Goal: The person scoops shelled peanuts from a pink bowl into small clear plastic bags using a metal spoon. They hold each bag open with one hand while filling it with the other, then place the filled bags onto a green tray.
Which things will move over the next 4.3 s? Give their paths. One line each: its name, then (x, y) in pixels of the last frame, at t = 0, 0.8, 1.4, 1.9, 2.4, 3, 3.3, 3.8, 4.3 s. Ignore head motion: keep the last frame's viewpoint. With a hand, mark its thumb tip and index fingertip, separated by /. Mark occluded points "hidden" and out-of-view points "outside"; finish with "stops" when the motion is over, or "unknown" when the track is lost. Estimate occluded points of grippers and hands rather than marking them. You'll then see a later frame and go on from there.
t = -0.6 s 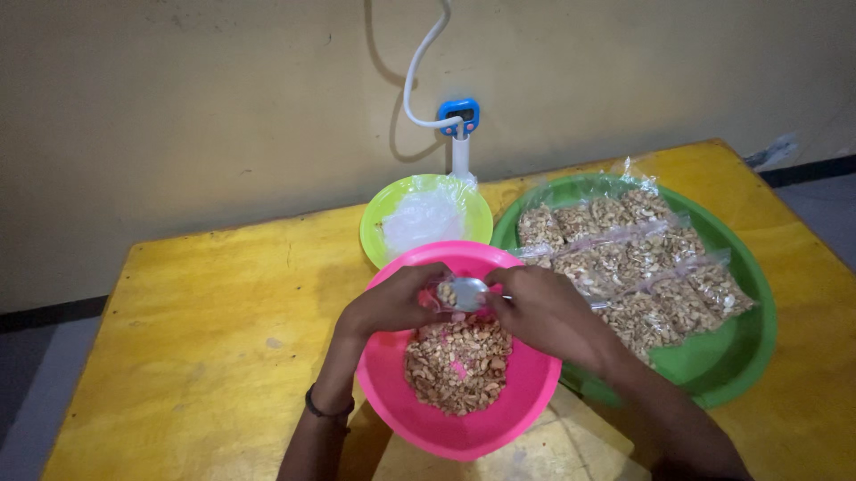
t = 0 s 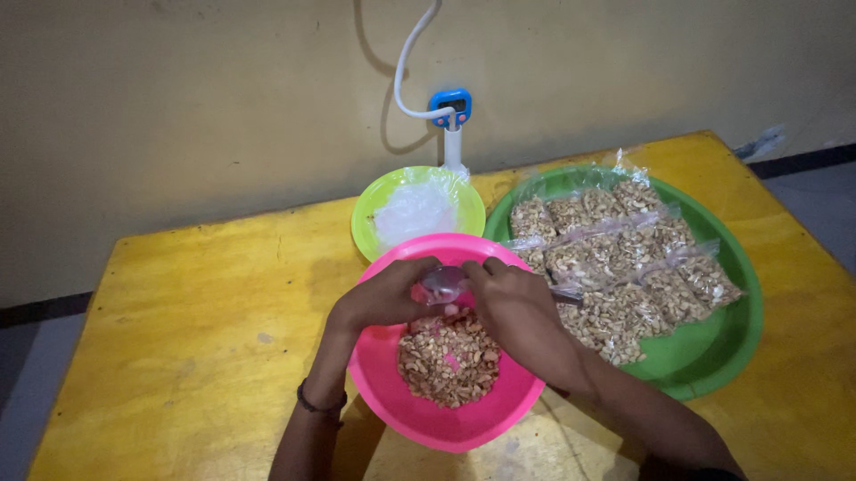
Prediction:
metal spoon: (459, 285) (478, 311) (457, 376) (483, 264) (485, 303) (459, 380) (485, 295) (480, 254) (460, 278)
left hand: (453, 316)/(444, 284) (449, 298)/(442, 279) (450, 301)/(443, 280) (453, 311)/(447, 283) (450, 287)/(445, 266) (451, 292)/(454, 270) (450, 301)/(452, 278) (457, 302)/(456, 274) (463, 312)/(470, 279)
right hand: (479, 289)/(473, 274) (478, 321)/(473, 314) (471, 375)/(459, 369) (506, 269)/(495, 258) (518, 318)/(474, 311) (489, 372)/(468, 375) (512, 302)/(485, 284) (503, 266)/(493, 245) (473, 294)/(471, 258)

